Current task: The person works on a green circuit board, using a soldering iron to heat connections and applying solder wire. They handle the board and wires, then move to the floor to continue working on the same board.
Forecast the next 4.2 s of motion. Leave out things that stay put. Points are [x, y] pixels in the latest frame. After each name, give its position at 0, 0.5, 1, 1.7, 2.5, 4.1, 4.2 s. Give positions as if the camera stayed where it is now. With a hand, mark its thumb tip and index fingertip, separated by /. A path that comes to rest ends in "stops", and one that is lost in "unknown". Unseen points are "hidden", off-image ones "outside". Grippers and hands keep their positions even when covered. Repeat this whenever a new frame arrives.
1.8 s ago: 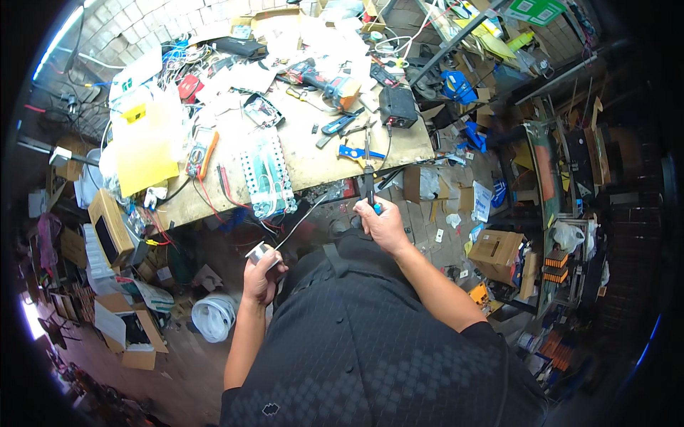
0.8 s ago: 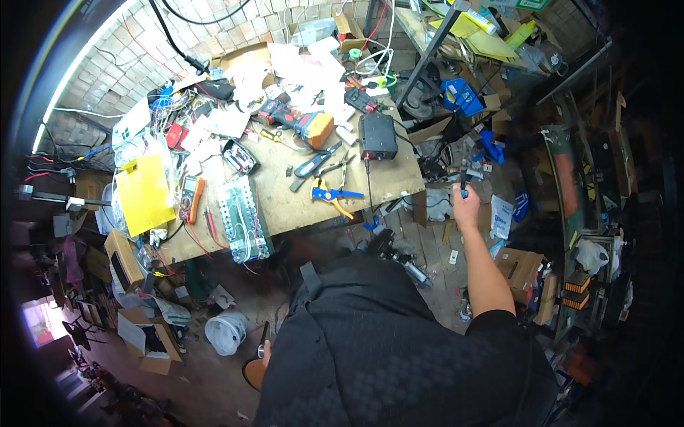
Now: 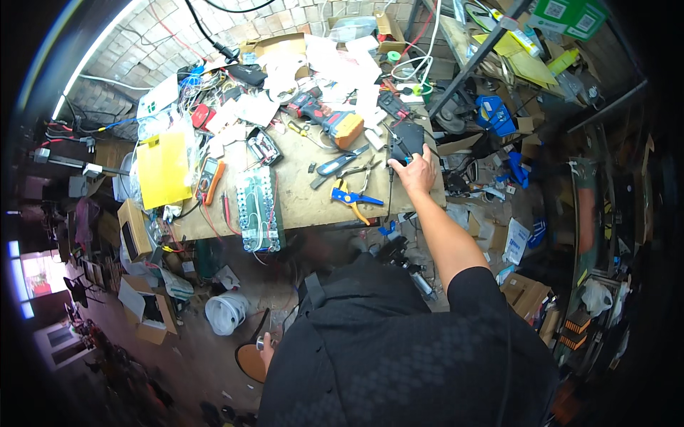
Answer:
soldering iron with blue and black handle: [404, 152] [405, 152] [406, 164] [419, 214] [278, 255] [274, 248] [275, 248]
spool of solder wire: [262, 343] [264, 354] [259, 340] [260, 331] [224, 296] [220, 283] [220, 283]
black soldering station box: [406, 140] [412, 142] [409, 151] stops
left hand: [267, 334]/[272, 340] [266, 347]/[271, 353] [263, 331]/[265, 338] [264, 322]/[267, 327] [233, 289]/[230, 286] [229, 279]/[226, 274] [229, 279]/[226, 274]
right hand: [392, 163]/[413, 159] [397, 163]/[414, 159] [400, 173]/[414, 171] [418, 223]/[423, 229] [282, 261]/[284, 251] [277, 252]/[283, 244] [277, 251]/[283, 243]

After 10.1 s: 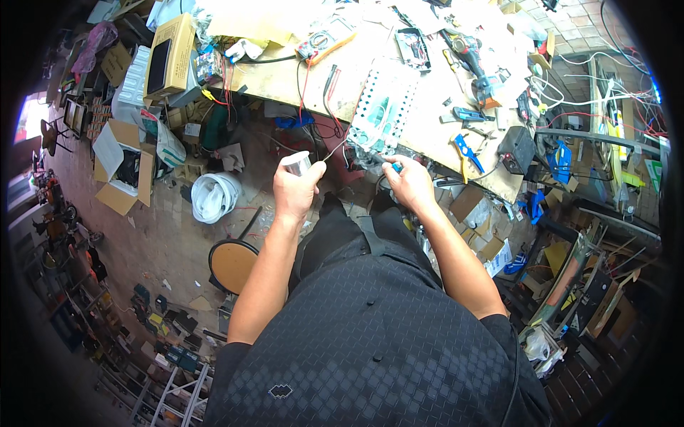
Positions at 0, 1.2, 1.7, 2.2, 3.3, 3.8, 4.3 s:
soldering iron with blue and black handle: [384, 161] [419, 184] [412, 183] [412, 180] hidden [412, 181] [413, 181]
spool of solder wire: [297, 164] [321, 179] [329, 180] [337, 181] stops
left hand: [322, 165]/[308, 155] [346, 184]/[331, 173] unknown
right hand: [386, 168]/[390, 162] [423, 193]/[424, 187] [417, 192]/[419, 184] [417, 189]/[418, 182] unknown

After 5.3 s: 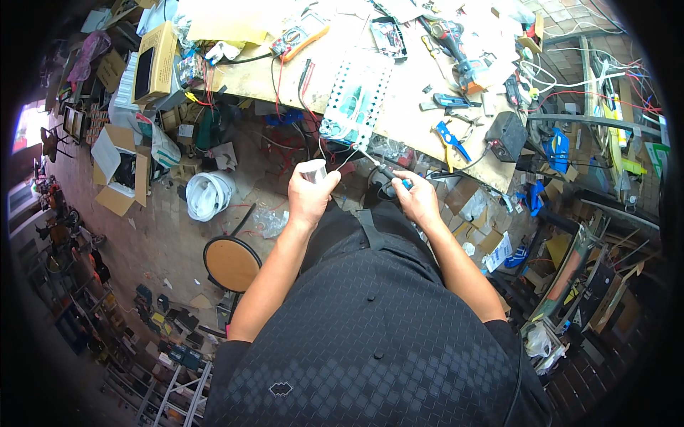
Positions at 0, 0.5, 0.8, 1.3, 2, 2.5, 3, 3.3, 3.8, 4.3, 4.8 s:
soldering iron with blue and black handle: [390, 173] [389, 174] [413, 170] [510, 176] [510, 141] [515, 143] [517, 141] [516, 145] [519, 215] [436, 262] hidden
spool of solder wire: [312, 171] [311, 171] [301, 171] [304, 192] [361, 201] [361, 207] [340, 212] [304, 206] [232, 123] [246, 78] [246, 76]
left hand: [338, 175]/[321, 164] [337, 174]/[321, 163] [323, 174]/[310, 164] [304, 190]/[298, 187] [340, 198]/[334, 196] [350, 210]/[340, 206] [341, 206]/[331, 204] [308, 192]/[302, 195] [250, 115]/[239, 119] [263, 87]/[237, 84] [255, 164]/[240, 156]
right hand: [395, 182]/[398, 175] [395, 182]/[397, 175] [416, 181]/[417, 174] [508, 181]/[503, 185] [512, 147]/[514, 149] [510, 142]/[503, 147] [515, 145]/[506, 147] [517, 147]/[507, 147] [518, 217]/[512, 221] [431, 261]/[429, 264] [399, 278]/[393, 279]

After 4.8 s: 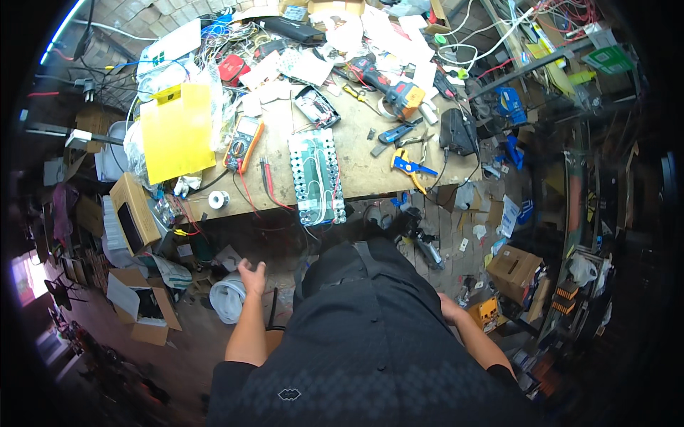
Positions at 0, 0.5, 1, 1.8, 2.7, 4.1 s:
green circuit board battery pack: [316, 177] [316, 177] [316, 177] [316, 177] [319, 180] [354, 180]
left hand: [261, 263]/[246, 260] [286, 243]/[278, 238] [296, 223]/[291, 221] [298, 238]/[294, 237] [305, 200]/[306, 209] [295, 258]/[282, 262]
right hand: [425, 299]/[421, 301] [417, 256]/[416, 265] [428, 299]/[421, 300] [431, 292]/[426, 292] [442, 268]/[432, 258] [431, 204]/[427, 201]

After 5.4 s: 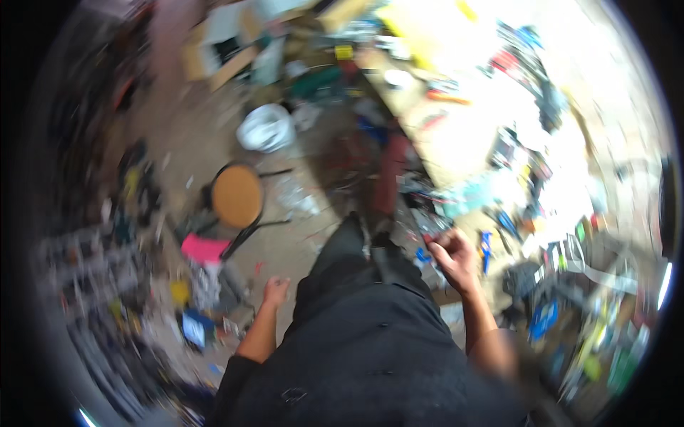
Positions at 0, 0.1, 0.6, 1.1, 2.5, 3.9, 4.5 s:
round-seat chair with pink backrest: [237, 195] [237, 195] [237, 195] [237, 195] [219, 208] [280, 176] [252, 184]
left hand: [287, 280]/[278, 278] [283, 286]/[275, 287] [283, 298]/[279, 297] [268, 329]/[271, 332] [178, 233]/[181, 238] [256, 321]/[260, 325] [198, 290]/[200, 291]
right hand: [432, 245]/[440, 246] [413, 241]/[419, 240] [318, 260]/[318, 250] [287, 294]/[290, 283] [253, 220]/[254, 227] [305, 221]/[313, 221] [275, 281]/[288, 276]

